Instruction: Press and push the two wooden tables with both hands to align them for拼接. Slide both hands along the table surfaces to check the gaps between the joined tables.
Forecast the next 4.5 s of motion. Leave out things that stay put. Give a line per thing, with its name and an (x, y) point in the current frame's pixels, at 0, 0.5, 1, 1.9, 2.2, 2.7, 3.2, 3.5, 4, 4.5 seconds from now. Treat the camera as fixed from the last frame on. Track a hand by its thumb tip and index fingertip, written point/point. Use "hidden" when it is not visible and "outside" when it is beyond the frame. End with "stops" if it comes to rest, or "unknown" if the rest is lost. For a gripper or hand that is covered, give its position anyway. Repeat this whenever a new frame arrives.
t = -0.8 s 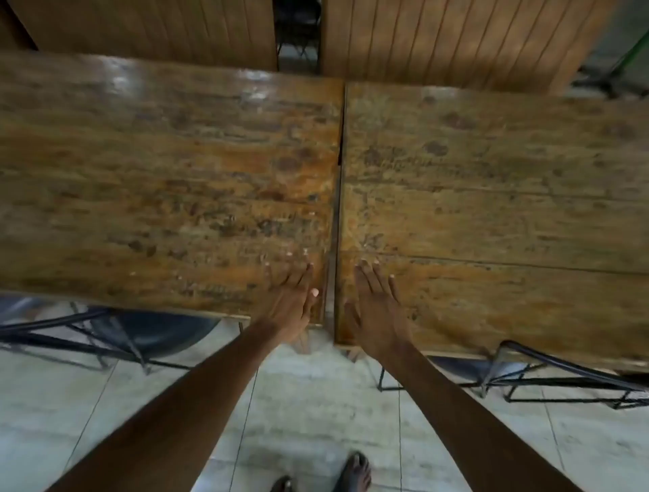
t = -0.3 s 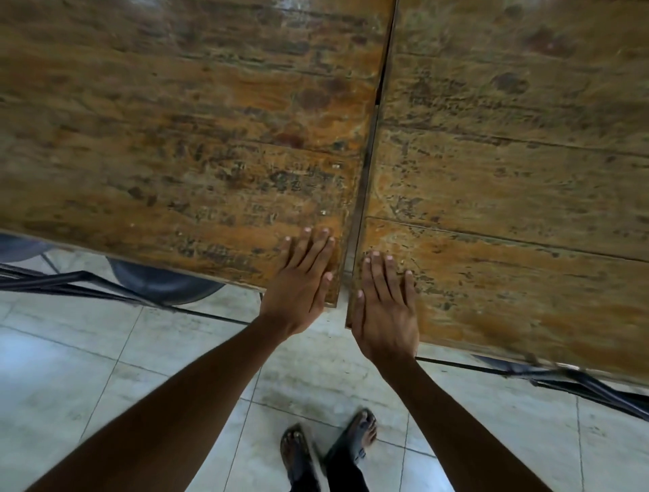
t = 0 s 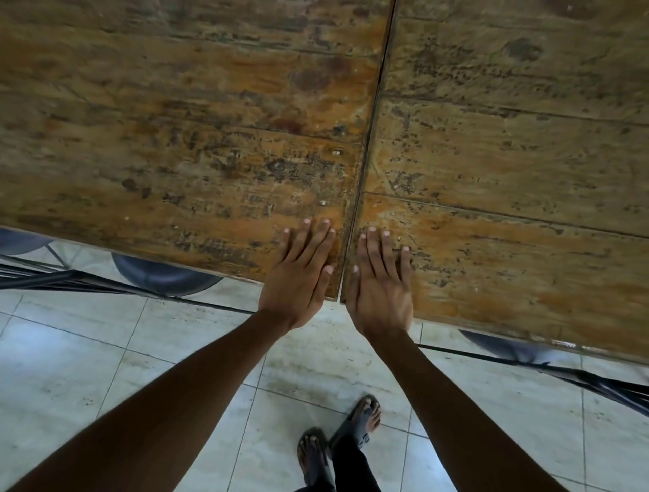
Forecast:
worn olive-brown wooden table: (512, 157) (547, 145) (404, 142) hidden hidden hidden hidden hidden hidden hidden
dark-stained knotty wooden table: (182, 132) (104, 101) (170, 81) (170, 81) (170, 81) (170, 81) outside outside outside outside
left hand: (328, 265)/(328, 231) (330, 266)/(330, 229) (25, 219)/(16, 160) outside outside outside outside outside outside outside
right hand: (357, 268)/(369, 236) (354, 262)/(363, 230) (89, 226)/(111, 156) outside outside outside outside outside outside outside

